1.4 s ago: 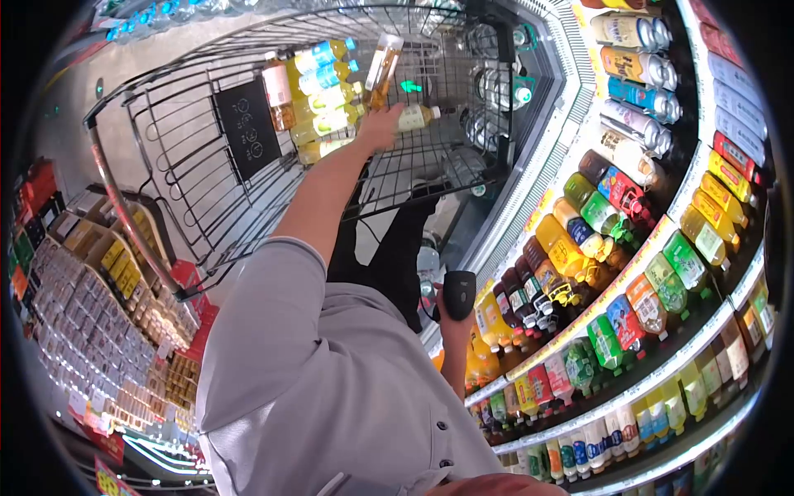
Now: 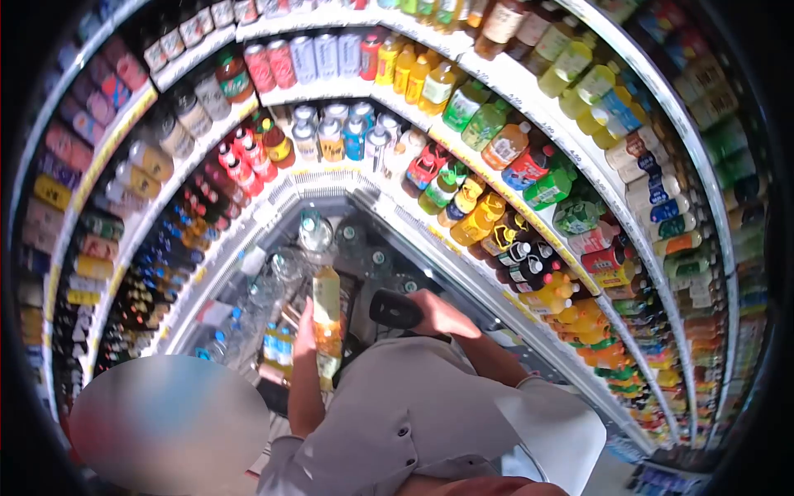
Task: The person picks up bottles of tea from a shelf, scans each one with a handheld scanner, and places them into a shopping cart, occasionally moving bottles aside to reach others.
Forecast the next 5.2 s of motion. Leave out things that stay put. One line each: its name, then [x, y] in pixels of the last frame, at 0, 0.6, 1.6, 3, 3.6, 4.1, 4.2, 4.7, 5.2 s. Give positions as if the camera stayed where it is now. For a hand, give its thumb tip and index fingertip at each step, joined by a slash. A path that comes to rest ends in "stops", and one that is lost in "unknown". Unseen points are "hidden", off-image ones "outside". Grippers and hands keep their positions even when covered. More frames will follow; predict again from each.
yellow-green tea bottle with pale green label: [326, 301] [384, 261] [468, 203] [560, 49] [562, 50] [565, 56] [565, 56] hidden hidden
black handheld barcode scanner: [395, 310] [435, 277] [494, 244] [500, 250] [499, 249] [496, 260] [497, 261] [423, 273] [346, 333]
left hand: [305, 296]/[337, 301] [356, 260]/[380, 261] [444, 208]/[441, 197] [544, 73]/[531, 47] [547, 73]/[534, 46] [547, 78]/[531, 46] [532, 92]/[519, 63] [321, 402]/[307, 403] [293, 363]/[282, 365]
right hand: [411, 327]/[399, 312] [438, 302]/[435, 282] [490, 257]/[488, 245] [495, 260]/[495, 251] [493, 259]/[494, 249] [491, 271]/[491, 263] [491, 273]/[490, 266] [422, 289]/[422, 280] [348, 349]/[349, 340]

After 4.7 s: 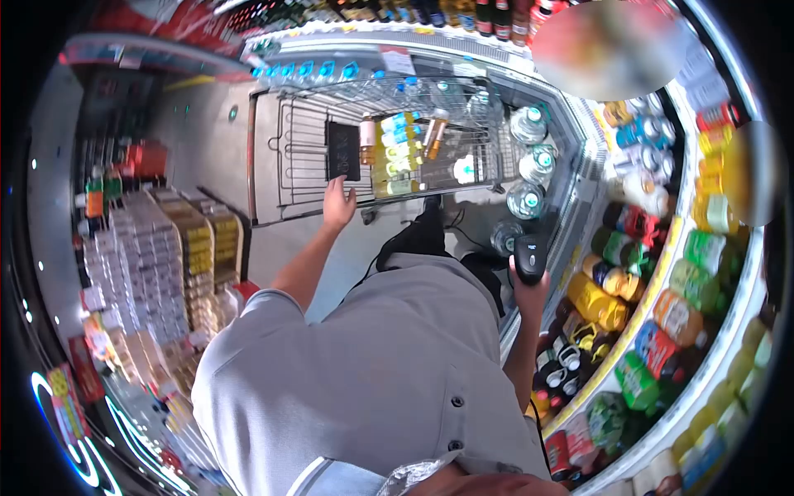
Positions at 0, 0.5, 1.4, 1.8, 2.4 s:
amber tea bottle with white cap and label: [435, 136] [435, 136] [427, 134] [440, 160] [466, 231]
black handheld barcode scanner: [531, 255] [434, 188] [443, 201] [485, 237] [513, 330]
left hand: [352, 190]/[345, 176] [385, 149]/[379, 140] [415, 132]/[428, 132] [409, 129]/[455, 152] [461, 212]/[509, 244]
right hand: [513, 260]/[522, 256] [417, 196]/[428, 194] [426, 201]/[437, 202] [463, 241]/[477, 234] [488, 343]/[504, 329]

